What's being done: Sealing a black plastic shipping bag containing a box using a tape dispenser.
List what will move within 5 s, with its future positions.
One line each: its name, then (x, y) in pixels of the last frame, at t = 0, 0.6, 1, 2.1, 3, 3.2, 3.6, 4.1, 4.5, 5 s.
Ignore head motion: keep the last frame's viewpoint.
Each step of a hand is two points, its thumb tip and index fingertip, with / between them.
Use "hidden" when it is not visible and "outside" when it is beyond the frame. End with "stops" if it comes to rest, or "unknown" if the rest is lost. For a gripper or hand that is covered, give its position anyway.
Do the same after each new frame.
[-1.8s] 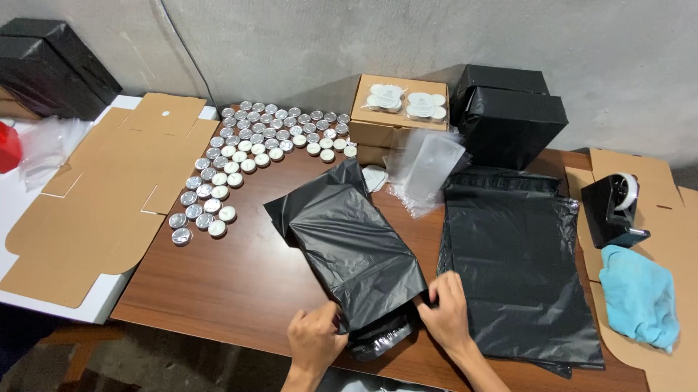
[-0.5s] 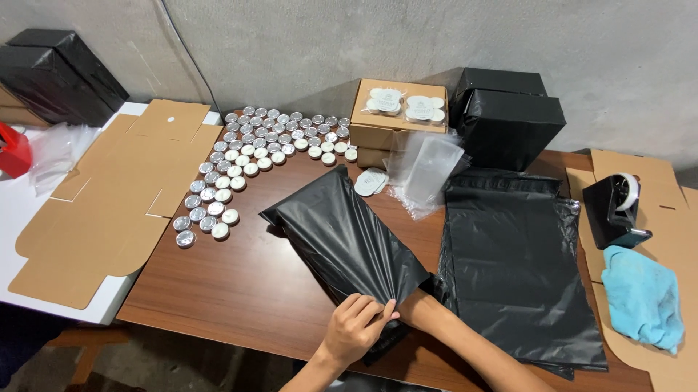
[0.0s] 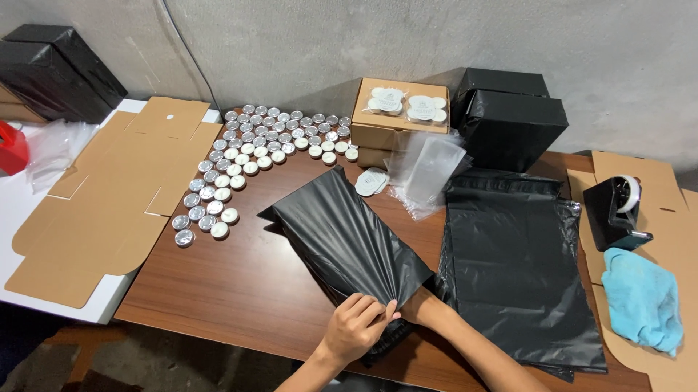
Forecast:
black plastic shipping bag containing a box: (347, 246) (351, 255) (351, 252) (351, 238) (346, 225) stops
left hand: (401, 309)/(389, 313) (344, 324)/(354, 302) (343, 339)/(349, 304) (314, 320)/(337, 311) (316, 291)/(333, 286) (320, 278)/(315, 281) (312, 278)/(304, 276) (298, 270)/(294, 273) (291, 264)/(289, 265) (323, 337)/(310, 276)
right hand: (393, 304)/(389, 297) (423, 291)/(413, 258) (417, 262)/(414, 272) (399, 289)/(392, 270) (402, 281)/(396, 265) (397, 276)/(412, 269) (398, 274)/(404, 264) (401, 257)/(408, 255) (406, 233)/(412, 244) (400, 269)/(401, 258)

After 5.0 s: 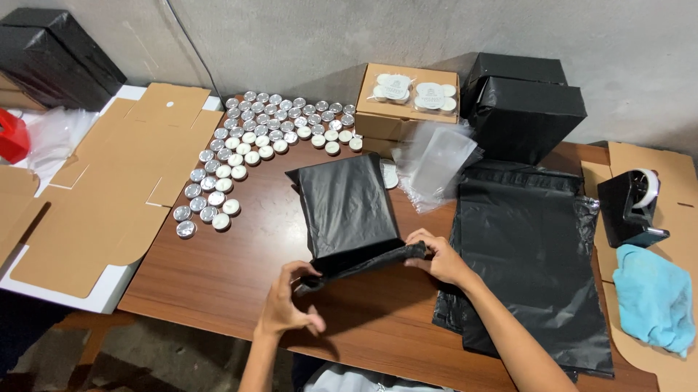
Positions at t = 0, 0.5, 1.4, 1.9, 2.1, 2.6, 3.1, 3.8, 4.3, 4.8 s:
left hand: (323, 332)/(311, 270) (300, 292)/(325, 274) (286, 245)/(298, 255) (287, 231)/(292, 237) (281, 226)/(288, 235) (293, 239)/(296, 252) (305, 243)/(310, 253) (326, 266)/(307, 245) (328, 271)/(317, 245) (374, 308)/(357, 297)
right hand: (404, 264)/(405, 253) (412, 264)/(401, 257) (414, 224)/(412, 245) (406, 216)/(404, 237) (405, 214)/(405, 237) (404, 223)/(401, 236) (394, 223)/(393, 228) (385, 251)/(391, 231) (360, 267)/(393, 219) (373, 239)/(387, 200)

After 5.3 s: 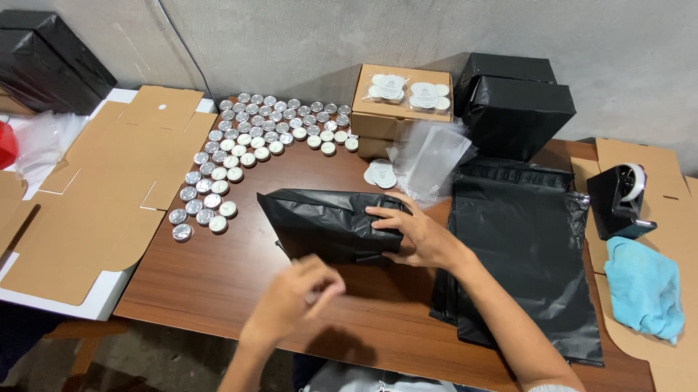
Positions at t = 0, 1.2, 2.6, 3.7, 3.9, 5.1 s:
black tape dispenser: (617, 201) (629, 199) (498, 216) (503, 218) stops
left hand: (340, 287)/(336, 287) (535, 234)/(537, 214) (490, 191)/(487, 174) (489, 192)/(494, 177) (494, 194)/(499, 180) (496, 252)/(508, 243)
right hand: (385, 255)/(374, 225) (610, 215)/(651, 216) (504, 233)/(503, 240) (517, 245)/(520, 235) (517, 259)/(521, 246) (510, 257)/(506, 255)

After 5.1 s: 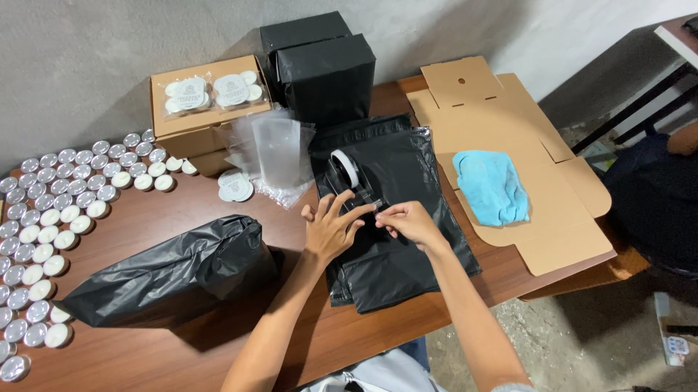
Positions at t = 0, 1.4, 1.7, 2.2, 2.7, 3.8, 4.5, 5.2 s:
black plastic shipping bag containing a box: (174, 277) (206, 266) (201, 269) (197, 273) (223, 281) (247, 282) (245, 287) (253, 286)
black tape dispenser: (351, 187) (334, 196) stops
left hand: (363, 221)/(371, 206) (161, 304)/(138, 276) (209, 292)/(183, 244) (204, 247)/(201, 242) (202, 246)/(191, 211) (215, 218)/(215, 209) (212, 242)/(211, 225) (204, 239)/(213, 237)
right hand: (377, 218)/(376, 216) (253, 258)/(271, 220) (242, 261)/(270, 219) (254, 235)/(283, 193) (236, 209)/(264, 169) (232, 209)/(246, 177) (224, 223)/(244, 195) (232, 222)/(229, 213)

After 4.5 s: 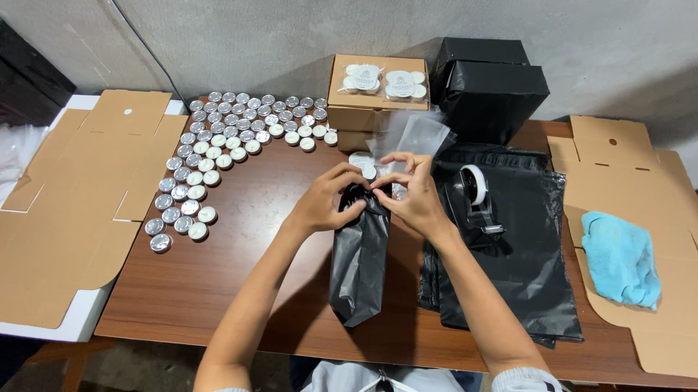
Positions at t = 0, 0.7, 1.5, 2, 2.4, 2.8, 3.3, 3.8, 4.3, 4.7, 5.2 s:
black plastic shipping bag containing a box: (360, 253) (367, 254) (376, 255) stops
left hand: (365, 202)/(368, 187) (362, 197)/(364, 198) (363, 215)/(370, 202) (357, 214)/(371, 198) (357, 213)/(363, 194) (350, 210)/(369, 195) (353, 210)/(370, 195) (354, 211)/(370, 194) (356, 211)/(372, 194) (354, 211)/(370, 197) (364, 206)/(370, 196)
right hand: (375, 190)/(405, 173) (385, 191)/(382, 183) (384, 213)/(379, 194) (384, 218)/(374, 193) (384, 221)/(376, 194) (384, 216)/(381, 188) (387, 217)/(382, 190) (399, 217)/(398, 191) (394, 225)/(396, 194) (392, 210)/(388, 191) (377, 204)/(375, 202)

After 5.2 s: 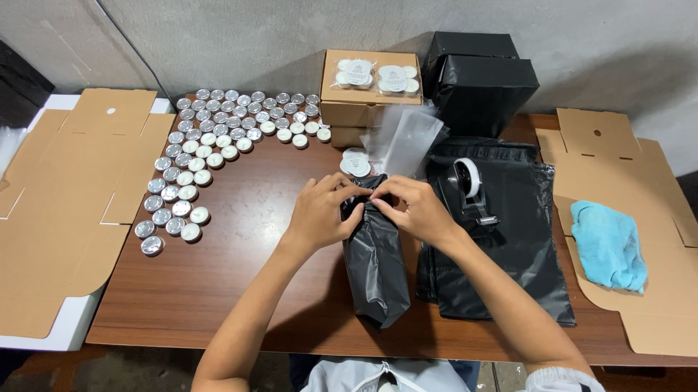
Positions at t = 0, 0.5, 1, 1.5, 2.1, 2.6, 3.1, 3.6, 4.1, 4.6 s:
black plastic shipping bag containing a box: (375, 252) (375, 252) (377, 252) (376, 252) (376, 253) (377, 252) (377, 251) (353, 249) (358, 244) (358, 243)
left hand: (362, 204)/(367, 194) (364, 209)/(366, 193) (364, 209)/(367, 193) (352, 207)/(367, 196) (348, 214)/(354, 205) (354, 232)/(356, 197) (348, 235)/(344, 203) (350, 252)/(333, 210) (333, 265)/(325, 246) (337, 236)/(309, 208)
right hand: (374, 202)/(373, 200) (374, 207)/(371, 204) (383, 207)/(379, 210) (398, 218)/(377, 220) (381, 217)/(376, 195) (383, 222)/(379, 191) (398, 237)/(398, 189) (360, 230)/(374, 191) (361, 213)/(374, 204) (371, 214)/(388, 204)

